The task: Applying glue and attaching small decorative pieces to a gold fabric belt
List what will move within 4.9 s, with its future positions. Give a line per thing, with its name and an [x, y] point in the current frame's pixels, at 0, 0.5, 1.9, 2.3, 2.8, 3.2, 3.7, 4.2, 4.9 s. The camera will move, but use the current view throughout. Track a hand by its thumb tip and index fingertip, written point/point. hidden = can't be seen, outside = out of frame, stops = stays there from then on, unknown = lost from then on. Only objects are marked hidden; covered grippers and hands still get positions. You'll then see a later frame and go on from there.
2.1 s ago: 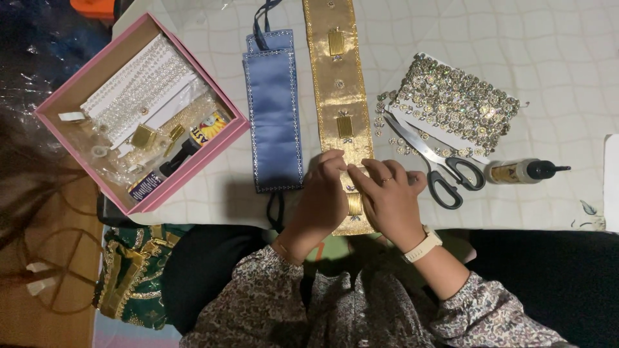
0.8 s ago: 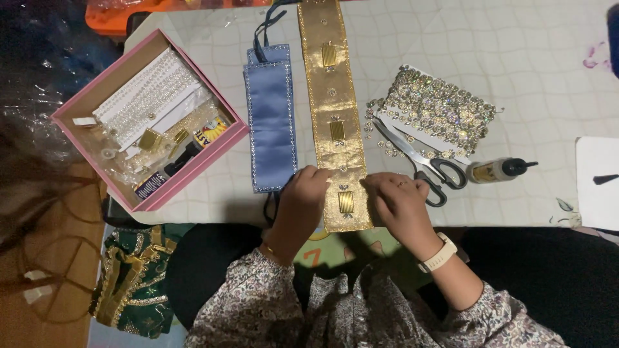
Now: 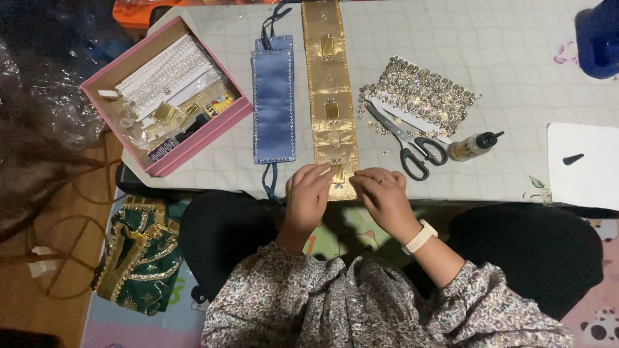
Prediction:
left hand: [331, 182]/[337, 171] [337, 182]/[342, 168] [338, 177]/[342, 168] [338, 176]/[343, 166] [338, 176]/[343, 165] [331, 174]/[336, 166] [320, 180]/[333, 154] [320, 176]/[338, 156] [317, 175]/[335, 156]
right hand: [360, 191]/[351, 180] [345, 163]/[338, 161] [342, 164]/[330, 160] [344, 164]/[332, 156] [344, 165]/[332, 155] [352, 166]/[343, 158] [348, 177]/[341, 166] [347, 176]/[339, 161] [343, 173]/[338, 160]

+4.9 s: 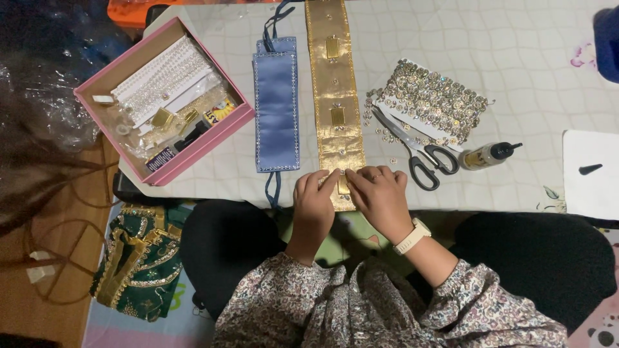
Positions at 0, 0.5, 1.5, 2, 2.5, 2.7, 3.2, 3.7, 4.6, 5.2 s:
left hand: [322, 188]/[342, 169] [343, 187]/[341, 175] [341, 186]/[343, 170] [338, 190]/[339, 173] [339, 190]/[340, 175] [338, 191]/[340, 177] [340, 191]/[339, 181] [340, 191]/[336, 188] [345, 198]/[337, 197] [341, 193]/[336, 188]

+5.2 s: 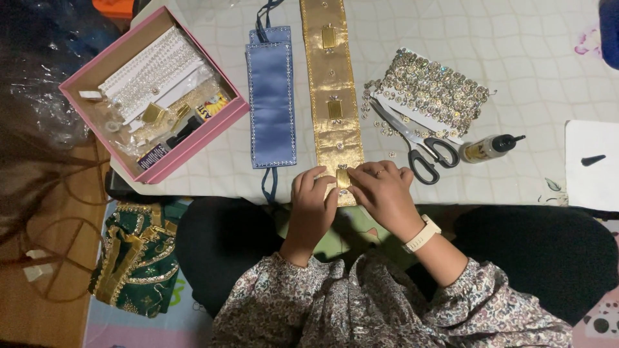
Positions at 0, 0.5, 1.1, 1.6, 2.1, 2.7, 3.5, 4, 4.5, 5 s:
left hand: [340, 188]/[336, 183] [343, 195]/[335, 191] [345, 195]/[337, 193] [343, 193]/[338, 192] [343, 192]/[338, 192] [338, 186]/[335, 187] [330, 186]/[334, 183] [330, 187]/[335, 183] [330, 186]/[335, 183] [328, 182]/[332, 180]

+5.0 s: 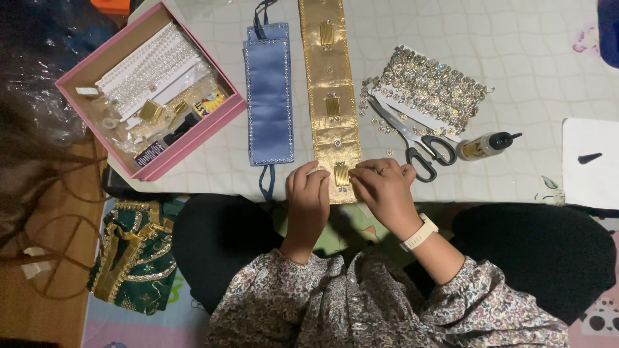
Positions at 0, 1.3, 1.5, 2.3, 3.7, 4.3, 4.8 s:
left hand: [327, 178]/[331, 176] [344, 182]/[346, 163] [339, 182]/[342, 163] [338, 183]/[340, 165] [334, 172]/[336, 161] [342, 174]/[351, 172] [337, 167]/[339, 171]
right hand: [353, 180]/[350, 173] [356, 192]/[348, 184] [356, 192]/[347, 183] [356, 192]/[348, 186] [360, 186]/[353, 180] [352, 192]/[346, 187] [351, 193]/[349, 188]

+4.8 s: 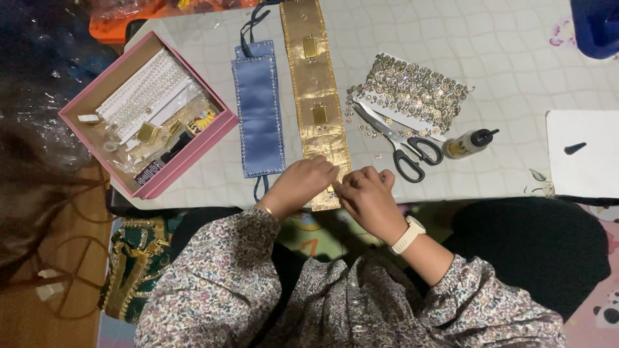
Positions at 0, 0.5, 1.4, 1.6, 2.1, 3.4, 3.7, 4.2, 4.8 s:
clear glue bottle with black nozzle: [468, 144] [468, 144] [468, 144] [468, 144] [460, 134] [412, 109] [408, 106] [409, 112] [407, 113]
small silver rhinestone ornament: hidden hidden [398, 153] [405, 147] [407, 148] [383, 178] stops
left hand: [325, 171]/[327, 175] [327, 170]/[330, 171] [393, 157]/[397, 146] [399, 150]/[400, 140] [400, 155]/[400, 142] [376, 185]/[377, 177] [377, 183]/[376, 176] [381, 180]/[379, 171] [383, 183]/[380, 171]
right hand: [340, 196]/[337, 191] [341, 196]/[337, 189] [475, 154]/[435, 148] [473, 147]/[431, 146] [462, 131]/[446, 139] [388, 131]/[403, 120] [391, 127]/[408, 120] [402, 125]/[421, 125] [401, 124]/[424, 129]

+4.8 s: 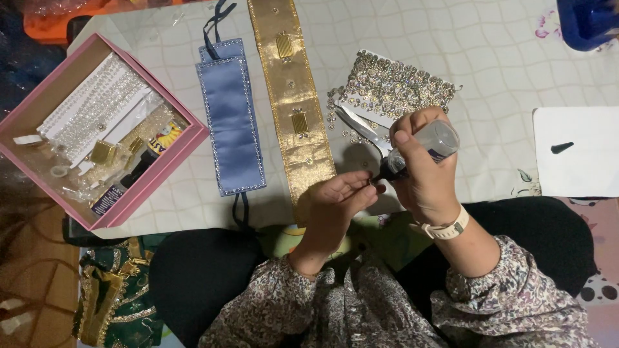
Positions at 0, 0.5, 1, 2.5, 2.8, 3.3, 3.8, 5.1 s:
clear glue bottle with black nozzle: [419, 151] [422, 150] [421, 149] [422, 150] [422, 150] [419, 149] [429, 141] [424, 139]
left hand: [374, 191]/[369, 175] [374, 189]/[365, 172] [373, 188]/[363, 170] [368, 182]/[357, 166] [368, 183]/[357, 167] [370, 183]/[358, 167] [366, 181]/[355, 167] [373, 185]/[360, 169]
right hand: [394, 132]/[419, 136] [397, 130]/[422, 136] [398, 130]/[424, 136] [393, 137]/[421, 141] [394, 137]/[421, 140] [392, 134]/[418, 139] [414, 120]/[433, 124] [403, 123]/[422, 128]

